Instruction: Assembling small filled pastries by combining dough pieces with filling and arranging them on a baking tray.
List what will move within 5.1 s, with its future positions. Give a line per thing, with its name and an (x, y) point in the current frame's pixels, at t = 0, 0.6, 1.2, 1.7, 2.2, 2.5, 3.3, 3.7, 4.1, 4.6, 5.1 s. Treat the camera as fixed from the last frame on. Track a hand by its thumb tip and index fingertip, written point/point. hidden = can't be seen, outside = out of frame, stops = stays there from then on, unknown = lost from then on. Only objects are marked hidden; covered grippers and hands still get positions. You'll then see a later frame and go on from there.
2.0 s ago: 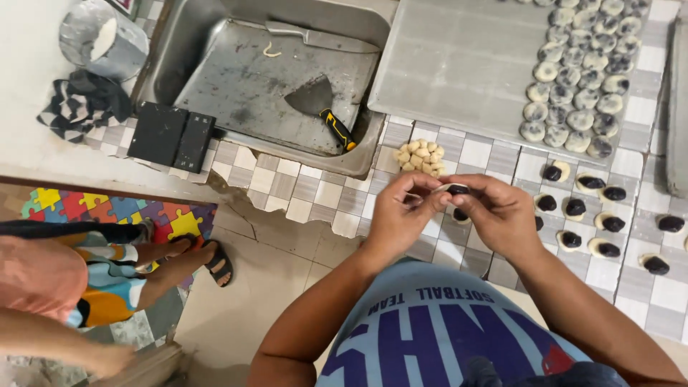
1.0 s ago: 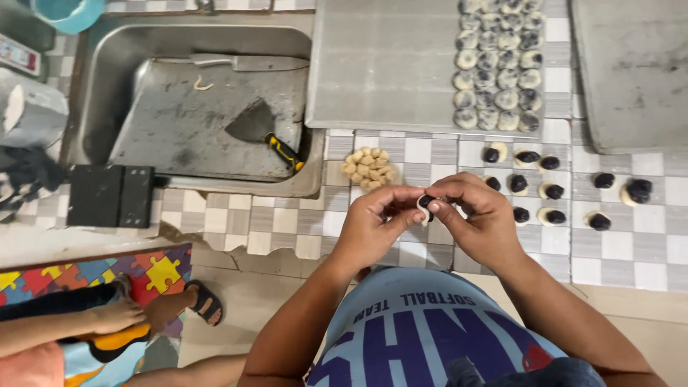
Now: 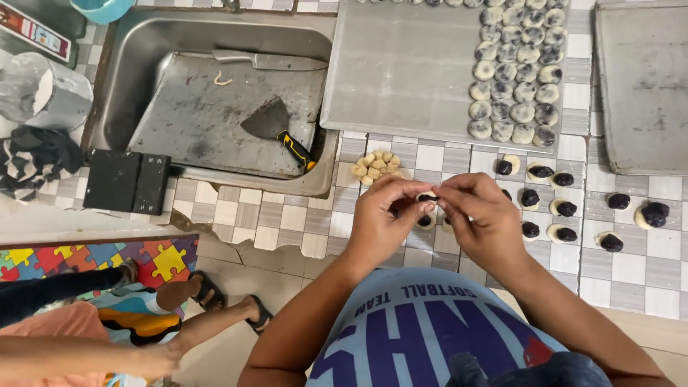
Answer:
small dough pastry with dark filling: (427, 198) (435, 179) (429, 179) (425, 182) (432, 187) (431, 182) (436, 172) (438, 171) (438, 169) (440, 176) (434, 175)
left hand: (430, 204)/(428, 185) (433, 195)/(431, 166) (417, 179)/(423, 169) (416, 174)/(421, 171) (421, 181)/(427, 182) (424, 182)/(430, 179) (414, 172)/(421, 171) (373, 169)/(381, 166) (356, 161)/(364, 157) (334, 167)/(343, 162) (302, 179)/(312, 173)
right hand: (440, 199)/(435, 191) (452, 181)/(440, 171) (435, 184)/(433, 159) (427, 198)/(437, 150) (429, 204)/(428, 166) (433, 193)/(435, 178) (435, 181)/(439, 169) (432, 180)/(444, 161) (433, 187)/(439, 162) (435, 179)/(445, 169) (435, 180)/(436, 169)

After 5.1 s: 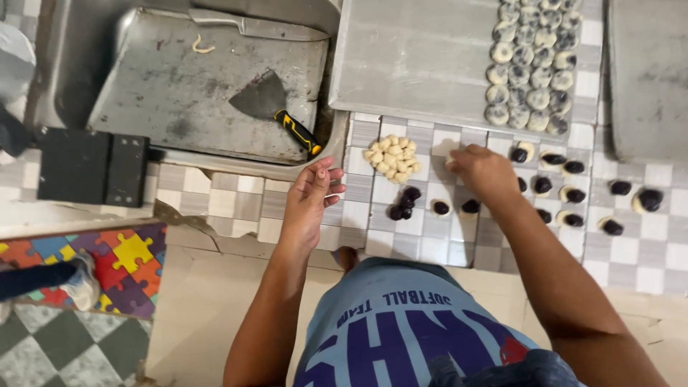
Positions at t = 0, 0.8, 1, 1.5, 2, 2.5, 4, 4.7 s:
small dough pastry with dark filling: (450, 162) (454, 157) (454, 156) (453, 159) (467, 90) stops
left hand: (322, 167)/(329, 160) (332, 145)/(340, 138) (322, 145)/(327, 137) (326, 146)/(328, 139) (329, 139)/(332, 133) (329, 136)/(330, 129) (385, 124)/(383, 109) (414, 165)/(411, 144)
right hand: (450, 167)/(452, 156) (438, 123)/(456, 91) (456, 154)/(469, 141) (454, 167)/(451, 152) (442, 121)/(457, 94) (455, 144)/(467, 101) (600, 11)/(585, 18) (472, 210)/(468, 203)

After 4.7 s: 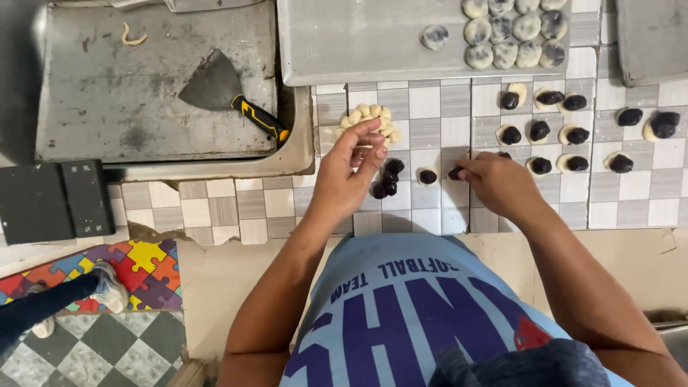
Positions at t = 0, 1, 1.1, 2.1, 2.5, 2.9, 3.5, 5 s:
small dough pastry with dark filling: (457, 173) (461, 194) (458, 192) (415, 171) (411, 156) (413, 149) (399, 144) (411, 127)
left hand: (383, 148)/(377, 122) (459, 198)/(458, 174) (451, 195)/(446, 172) (430, 178)/(421, 152) (413, 171)/(410, 144) (408, 159)/(404, 134) (382, 145)/(385, 123) (403, 114)/(406, 124)
right hand: (463, 174)/(458, 166) (460, 206)/(461, 167) (454, 199)/(453, 168) (440, 175)/(420, 172) (425, 145)/(429, 136) (418, 154)/(417, 132) (417, 142)/(404, 142) (414, 140)/(408, 105)

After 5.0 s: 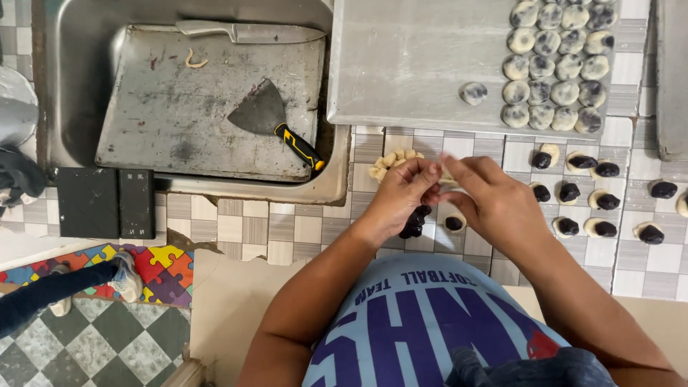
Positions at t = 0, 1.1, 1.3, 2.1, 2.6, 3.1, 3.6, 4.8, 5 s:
small dough pastry with dark filling: (445, 178) hidden hidden (461, 163) (447, 123) (431, 78) stops
small dough pastry with dark filling: (454, 224) (454, 224) (454, 224) (454, 224) (454, 224) (454, 224) (454, 224) (443, 212) (429, 221)
left hand: (438, 164)/(439, 172) (389, 156)/(402, 164) (385, 158)/(399, 163) (392, 163)/(397, 158) (373, 161)/(369, 141) (367, 168)/(358, 144) (399, 171)/(395, 150) (420, 232)/(433, 221) (430, 240)/(424, 209)
right hand: (446, 192)/(445, 160) (443, 129)/(471, 79) (440, 131)/(464, 79) (467, 168)/(469, 154) (506, 86)/(505, 87) (436, 109)/(449, 77) (447, 157)/(442, 113) (443, 220)/(454, 196) (431, 230)/(436, 219)

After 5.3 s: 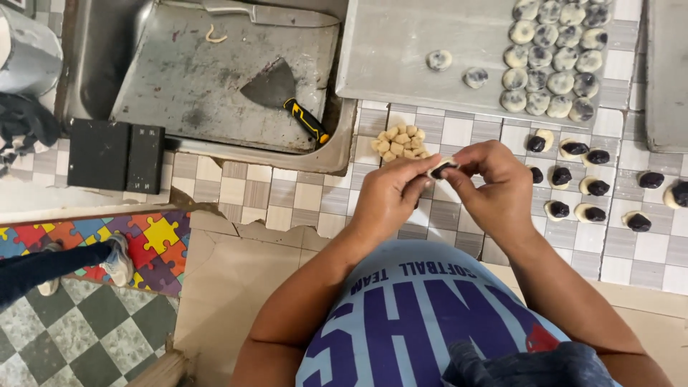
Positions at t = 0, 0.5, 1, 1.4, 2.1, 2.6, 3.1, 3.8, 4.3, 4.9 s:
small dough pastry with dark filling: (442, 169) (435, 164) (435, 149) (423, 159) (428, 158) (447, 150) (469, 151) (464, 152) (462, 154) (459, 156)
left hand: (430, 179)/(438, 157) (434, 170)/(431, 145) (422, 181)/(420, 130) (413, 148)/(423, 142) (414, 144)/(423, 154) (428, 136)/(440, 151) (412, 134)/(425, 143) (405, 123)/(416, 129) (395, 117)/(406, 119) (418, 144)/(416, 120)
right hand: (448, 166)/(459, 157) (440, 167)/(442, 155) (440, 152)/(436, 142) (433, 153)/(421, 137) (428, 168)/(430, 149) (445, 154)/(444, 138) (462, 176)/(475, 140) (464, 156)/(469, 146) (445, 120)/(466, 79) (462, 159)/(473, 149)

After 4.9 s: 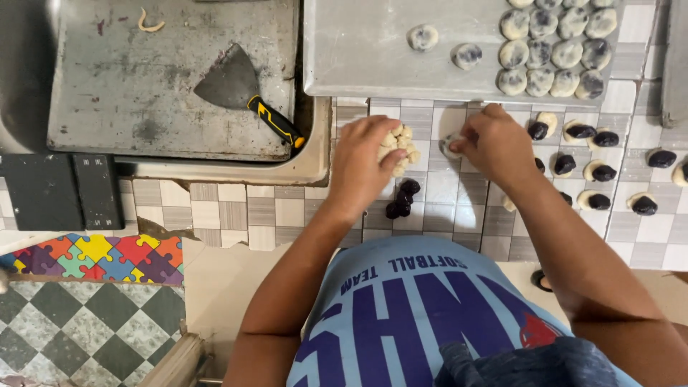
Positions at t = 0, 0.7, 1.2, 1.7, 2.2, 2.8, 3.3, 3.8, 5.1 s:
small dough pastry with dark filling: (451, 146) outside outside stops
small dough pastry with dark filling: (539, 164) (539, 164) (539, 164) (521, 174) (587, 179) (500, 232) (472, 254) (444, 254) (457, 222)
left hand: (404, 152)/(401, 125) (403, 103)/(394, 60) (470, 172)/(478, 141) (483, 201)/(501, 172) (579, 186)/(576, 169) (502, 232)/(480, 220) (473, 264)/(462, 255) (451, 263)/(436, 244) (446, 210)/(447, 191)
right hand: (455, 151)/(467, 139) outside (549, 169)/(552, 153) (515, 184)/(523, 172) (592, 182)/(591, 155) (499, 234)/(500, 232) (469, 240)/(475, 231) (450, 242)/(450, 234) (472, 220)/(457, 225)

